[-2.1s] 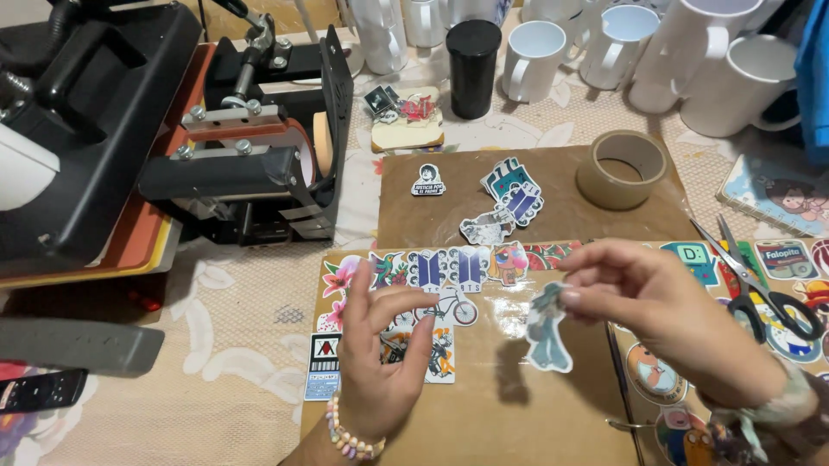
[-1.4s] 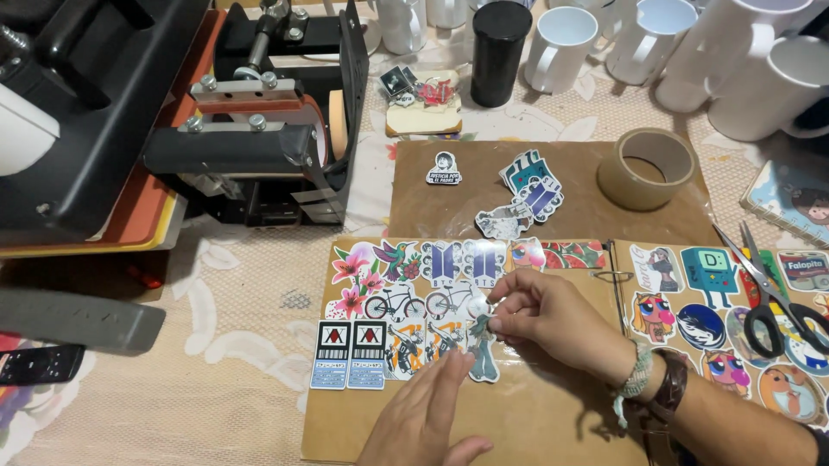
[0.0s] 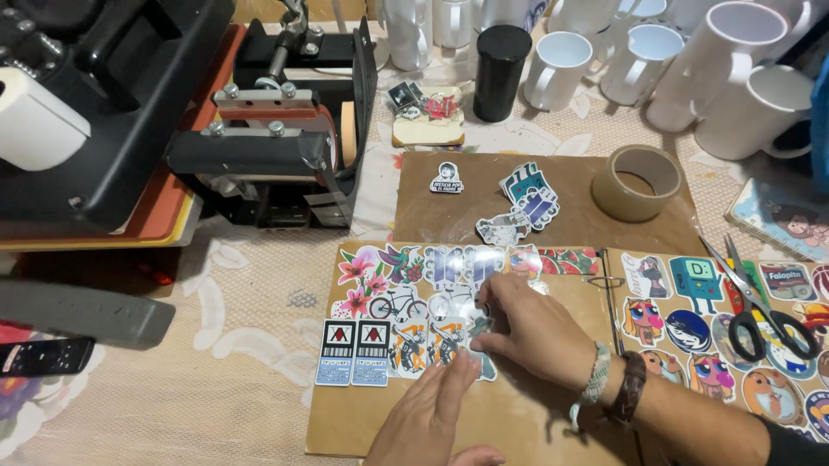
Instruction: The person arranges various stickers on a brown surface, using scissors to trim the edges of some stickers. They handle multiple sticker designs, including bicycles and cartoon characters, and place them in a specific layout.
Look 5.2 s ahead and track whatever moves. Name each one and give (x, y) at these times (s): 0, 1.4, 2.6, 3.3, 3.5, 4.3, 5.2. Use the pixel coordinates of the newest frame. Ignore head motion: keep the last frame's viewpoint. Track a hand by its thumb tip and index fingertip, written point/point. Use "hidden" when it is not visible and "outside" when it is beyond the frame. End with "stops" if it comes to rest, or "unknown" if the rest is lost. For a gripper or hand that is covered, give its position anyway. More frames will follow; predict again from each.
black-handled scissors: (750, 304) (750, 304) (793, 334) (595, 431) (591, 424) (574, 402) (740, 259)
clear tape piece: hidden (537, 410) (518, 383) (585, 382) (585, 388) hidden hidden
left hand: (500, 457)/(459, 353) (520, 413)/(523, 401) (493, 386)/(504, 378) (570, 390)/(575, 379) (569, 393)/(580, 383) (588, 397)/(585, 377) (425, 273)/(414, 244)
right hand: (475, 346)/(489, 310) (563, 423)/(561, 413) (752, 374)/(782, 311) (592, 465)/outside (612, 463)/(571, 462) (603, 449)/(594, 399) (597, 261)/(586, 242)

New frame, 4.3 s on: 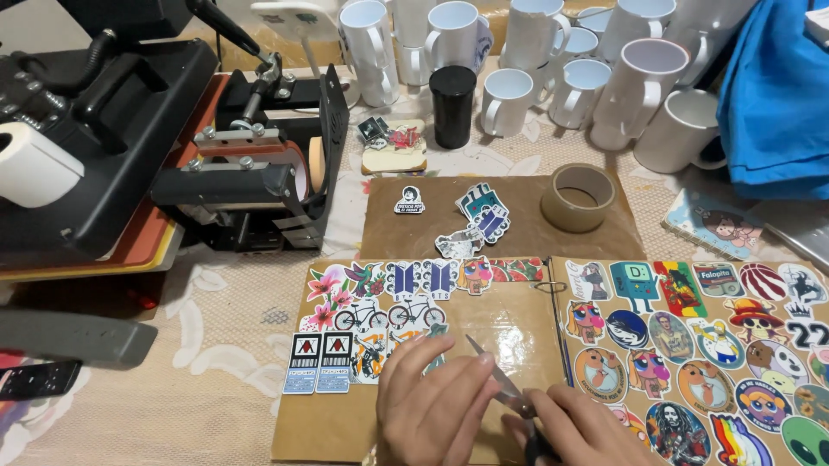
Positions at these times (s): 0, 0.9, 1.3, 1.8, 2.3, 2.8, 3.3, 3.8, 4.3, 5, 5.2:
gray-green photo sticker: hidden hidden hidden (450, 229) (448, 232) (450, 230) (454, 208) (456, 376) (455, 395) (457, 396) (449, 353)
white and gray cartoon sticker: (459, 243) (459, 243) (445, 251) (450, 215) (463, 207) (474, 208) (486, 210) (497, 211) stops
black-handled scissors: (518, 401) (670, 265) stops
left hand: (493, 381)/(487, 364) (370, 285)/(360, 259) (369, 289)/(363, 264) (368, 288)/(359, 262) (367, 290)/(352, 257) (365, 289)/(344, 252) (365, 290)/(341, 253) (432, 389)/(398, 392) (403, 420)/(449, 394) (442, 396)/(344, 384) (439, 358)/(354, 285)
right hand: (545, 444)/(533, 397) (530, 269)/(521, 252) (454, 261)/(449, 236) (457, 214)/(459, 210) (468, 207)/(469, 209) (445, 248)/(451, 224) (448, 224)/(465, 218) (488, 372)/(482, 369) (478, 381)/(469, 391) (473, 381)/(469, 387) (470, 377)/(472, 342)

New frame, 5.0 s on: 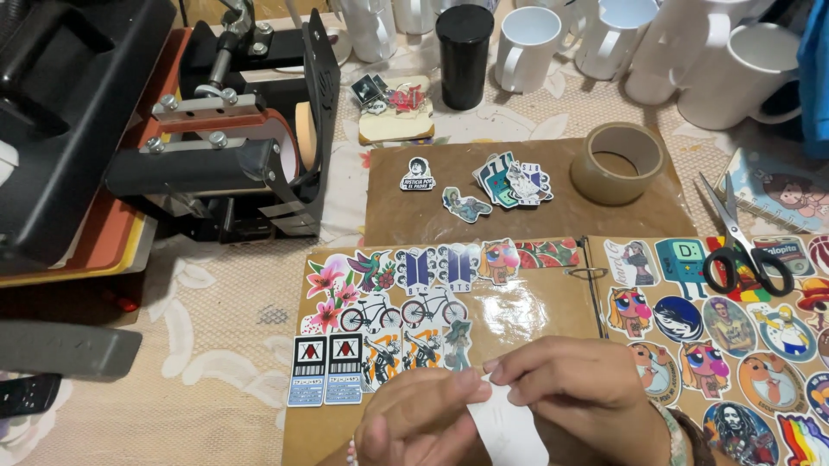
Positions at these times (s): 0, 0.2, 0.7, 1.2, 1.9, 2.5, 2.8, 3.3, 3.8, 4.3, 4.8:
gray-green photo sticker: (506, 425) (483, 357) (542, 282) (488, 302) (489, 301) (482, 302) (484, 301) (482, 299) (484, 305) (473, 308) (473, 308)
left hand: (483, 416)/(368, 435) (472, 363)/(365, 281) (427, 315)/(359, 251) (456, 344)/(431, 260) (459, 344)/(446, 267) (460, 346)/(458, 272) (459, 345)/(472, 282) (461, 349)/(464, 278) (464, 355)/(464, 278) (461, 344)/(463, 286) (462, 347)/(470, 299)
right hand: (521, 399)/(514, 404) (508, 382)/(507, 339) (562, 278)/(558, 264) (501, 290)/(503, 269) (501, 290)/(509, 271) (496, 290)/(504, 271) (493, 288)/(501, 269) (478, 312)/(497, 255) (478, 300)/(506, 259) (489, 293)/(471, 290) (480, 310)/(466, 302)

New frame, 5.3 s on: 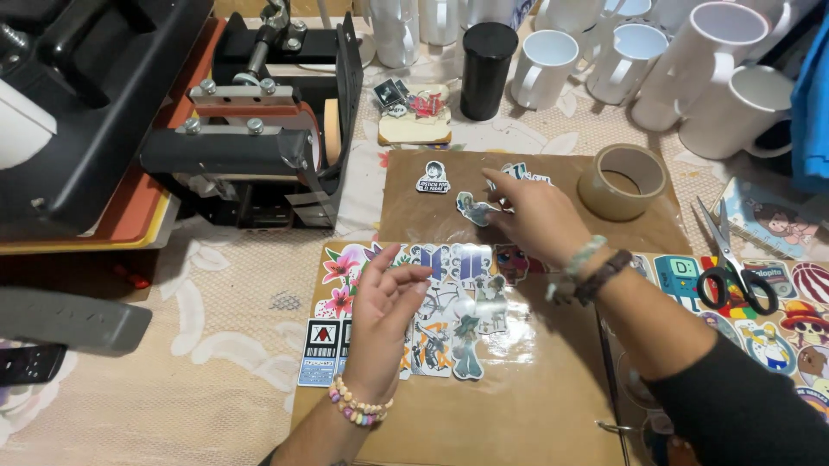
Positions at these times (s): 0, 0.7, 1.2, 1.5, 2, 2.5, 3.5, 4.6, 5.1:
blue-green cyclist sticker: (477, 211) (476, 209) (517, 366) (515, 371) (521, 381) (518, 383) (515, 396) (539, 313) (528, 304)
left hand: (421, 288)/(400, 247) (425, 288)/(400, 246) (493, 378)/(501, 372) (474, 404)/(496, 387) (483, 420)/(500, 403) (483, 419)/(498, 403) (503, 401)/(508, 391) (509, 358)/(501, 347) (535, 428)/(529, 329)
right hand: (488, 217)/(482, 170) (490, 213)/(486, 158) (579, 415)/(573, 397) (531, 383)/(555, 367) (552, 404)/(527, 387) (548, 395)/(516, 381) (529, 397)/(510, 380) (548, 299)/(546, 309) (531, 291)/(537, 306)

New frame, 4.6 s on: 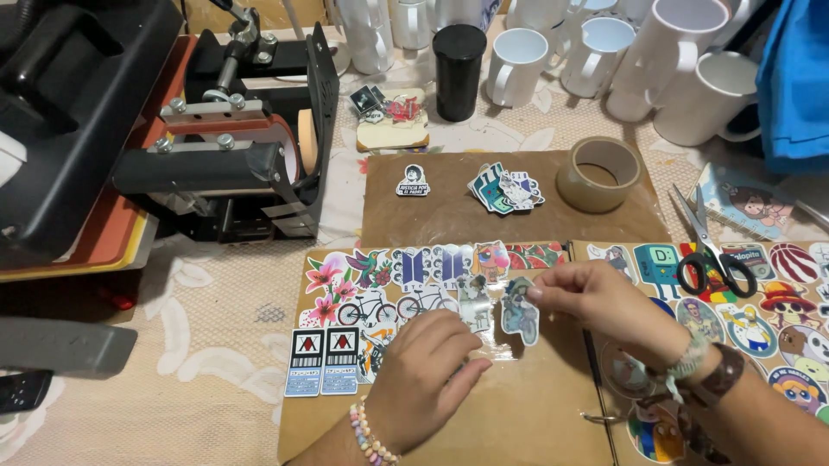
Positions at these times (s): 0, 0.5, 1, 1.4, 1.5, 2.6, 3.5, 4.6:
blue-green cyclist sticker: (521, 311) (508, 301) (506, 300) (506, 302) (506, 300) (505, 318) stops
clear tape strip: hidden hidden hidden hidden hidden (276, 264) (312, 198) (564, 295)
left hand: (487, 359)/(479, 347) (518, 427)/(510, 328) (517, 421)/(509, 329) (516, 418)/(509, 329) (517, 418)/(511, 330) (258, 264)/(258, 257) (304, 196)/(301, 190) (541, 301)/(550, 295)
right hand: (529, 297)/(527, 306) (513, 289)/(520, 304) (510, 288)/(523, 308) (511, 298)/(527, 283) (509, 306)/(527, 278) (588, 307)/(576, 255) (619, 288)/(620, 262) (694, 274)/(728, 257)

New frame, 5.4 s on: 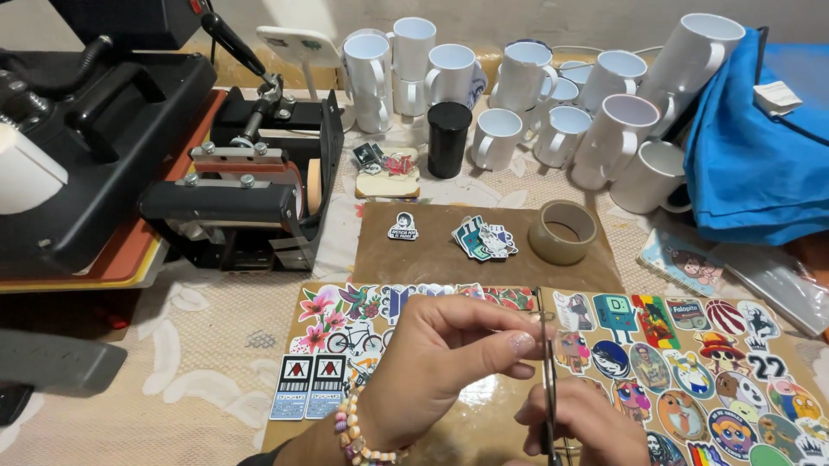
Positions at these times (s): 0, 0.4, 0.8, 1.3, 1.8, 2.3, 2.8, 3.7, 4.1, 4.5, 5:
black-handled scissors: (549, 382) (552, 380) (554, 373) (651, 318) (648, 329) (648, 329) (648, 329) (681, 333) (579, 381) (566, 379) (578, 377)
clear tape strip: (544, 339) (547, 336) (549, 334) (553, 340) (548, 349) (540, 334) (531, 318) (544, 329) (549, 334) (549, 333) (551, 339)
left hand: (527, 345)/(541, 331) (529, 344)/(538, 335) (531, 342)/(543, 333) (525, 332)/(550, 335) (537, 355)/(534, 346) (521, 330)/(519, 334) (516, 332)/(520, 322) (526, 341)/(531, 336) (530, 344)/(542, 336) (530, 345)/(542, 336) (535, 350)/(545, 342)
right hand: (517, 461)/(520, 425) (503, 456)/(520, 424) (502, 455)/(522, 421) (613, 350)/(651, 313) (594, 324)/(587, 297) (582, 350)/(543, 341) (662, 310)/(677, 277) (628, 366)/(672, 319) outside/(528, 420) (509, 461)/(522, 408) (510, 457)/(517, 389)

